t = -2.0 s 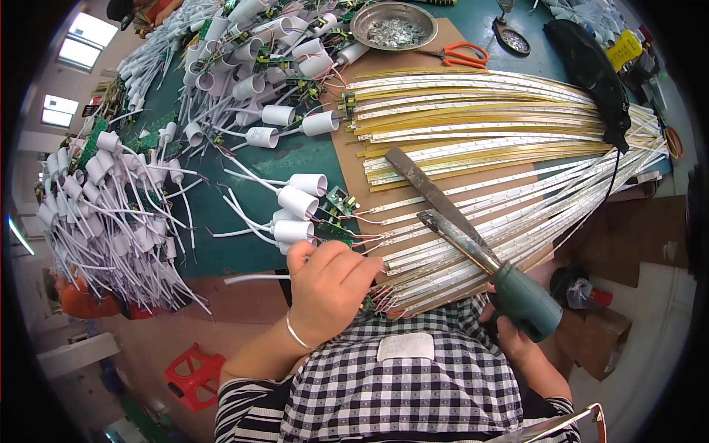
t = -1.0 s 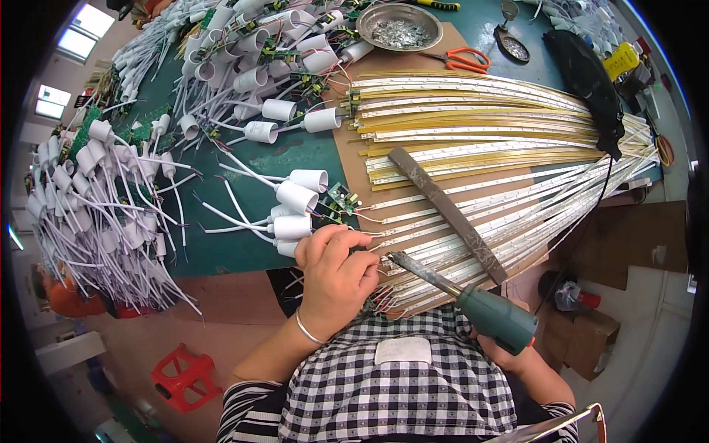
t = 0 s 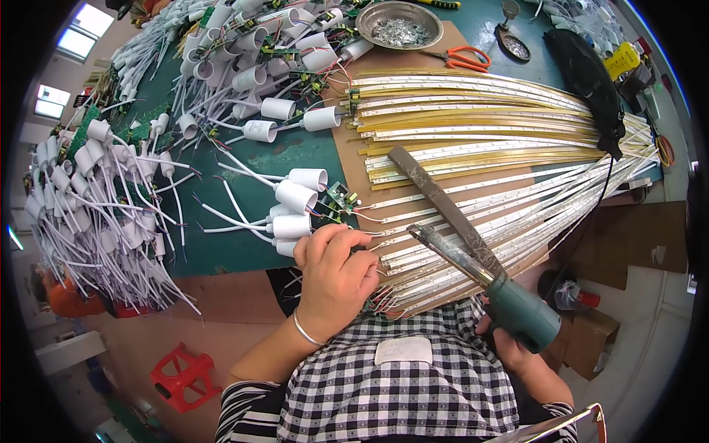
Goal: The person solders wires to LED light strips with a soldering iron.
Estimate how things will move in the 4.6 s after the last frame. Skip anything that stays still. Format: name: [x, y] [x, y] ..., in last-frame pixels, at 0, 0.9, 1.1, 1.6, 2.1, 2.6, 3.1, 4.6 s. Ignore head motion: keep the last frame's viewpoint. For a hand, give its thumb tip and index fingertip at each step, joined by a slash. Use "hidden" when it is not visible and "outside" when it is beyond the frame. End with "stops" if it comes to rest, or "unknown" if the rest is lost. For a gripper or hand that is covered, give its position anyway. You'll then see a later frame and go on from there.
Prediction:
green soldering gun: [510, 301] [467, 220] [468, 223] [469, 224] [494, 315] [484, 313] [512, 303] [484, 220]
right hand: [489, 327]/[484, 308] [462, 267]/[432, 227] [461, 270]/[432, 230] [460, 271]/[437, 231] [478, 337]/[475, 320] [477, 337]/[474, 323] [488, 332]/[486, 295] [479, 262]/[454, 222]

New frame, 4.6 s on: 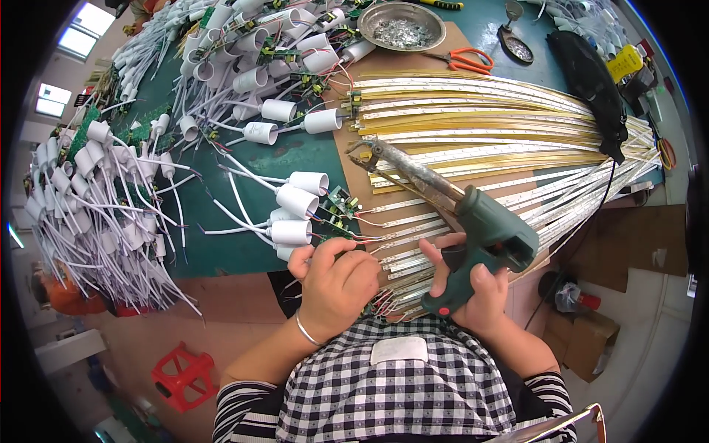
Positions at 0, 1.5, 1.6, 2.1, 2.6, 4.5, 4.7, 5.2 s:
green soldering gun: [485, 224] [485, 318] [484, 319] [500, 315] [485, 319] [509, 312] [578, 263] [533, 51]
right hand: [480, 267]/[455, 226] [474, 341]/[472, 323] [471, 342]/[471, 324] [477, 336]/[477, 317] [474, 344]/[474, 323] [486, 338]/[484, 319] [548, 288]/[554, 244] [512, 74]/[518, 61]

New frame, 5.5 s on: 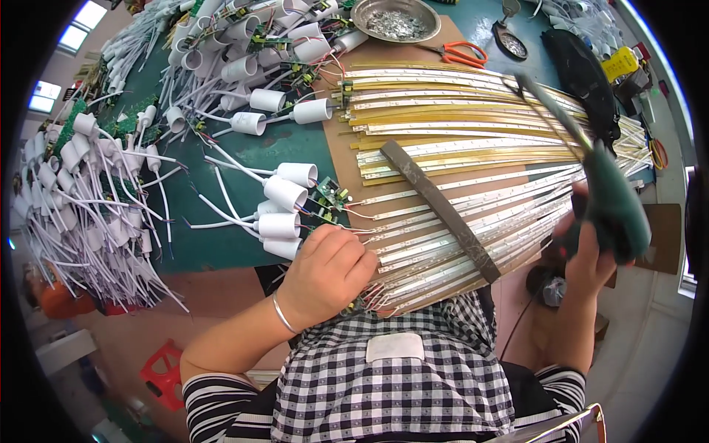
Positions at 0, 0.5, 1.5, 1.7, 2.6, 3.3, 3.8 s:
green soldering gun: [607, 190] [584, 250] [561, 260] [560, 261] [567, 247] [566, 246] [561, 241]
white end cap with wired circuit board: [312, 111] [312, 111] [312, 111] [312, 111] [247, 122] [243, 125] hidden
white LED strip: [481, 223] [478, 205] stops
left hand: [361, 272]/[370, 254] [353, 242]/[364, 233] [378, 290]/[389, 263] [376, 294]/[383, 264] [360, 84]/[332, 80] [340, 104]/[346, 104] [352, 160]/[351, 149]
right hand: [586, 215]/[581, 181] [561, 285]/[559, 235] [539, 295]/[534, 251] [540, 295]/[538, 249] [552, 278]/[540, 241] [551, 274]/[538, 240] [547, 274]/[534, 239]

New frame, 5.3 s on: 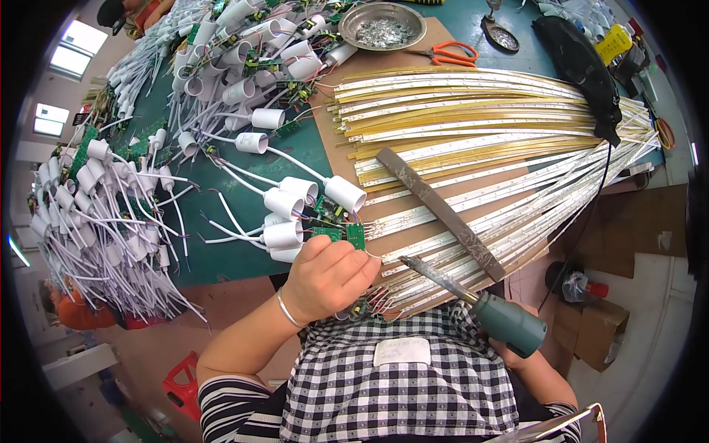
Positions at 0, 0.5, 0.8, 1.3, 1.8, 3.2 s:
green soldering gun: [498, 317] [491, 312] [492, 305] [490, 304] [494, 307] [507, 305]
right hand: [484, 338]/[477, 321] [480, 335]/[475, 317] [483, 336]/[476, 317] [480, 338]/[476, 316] [483, 338]/[478, 315] [494, 337]/[491, 303]

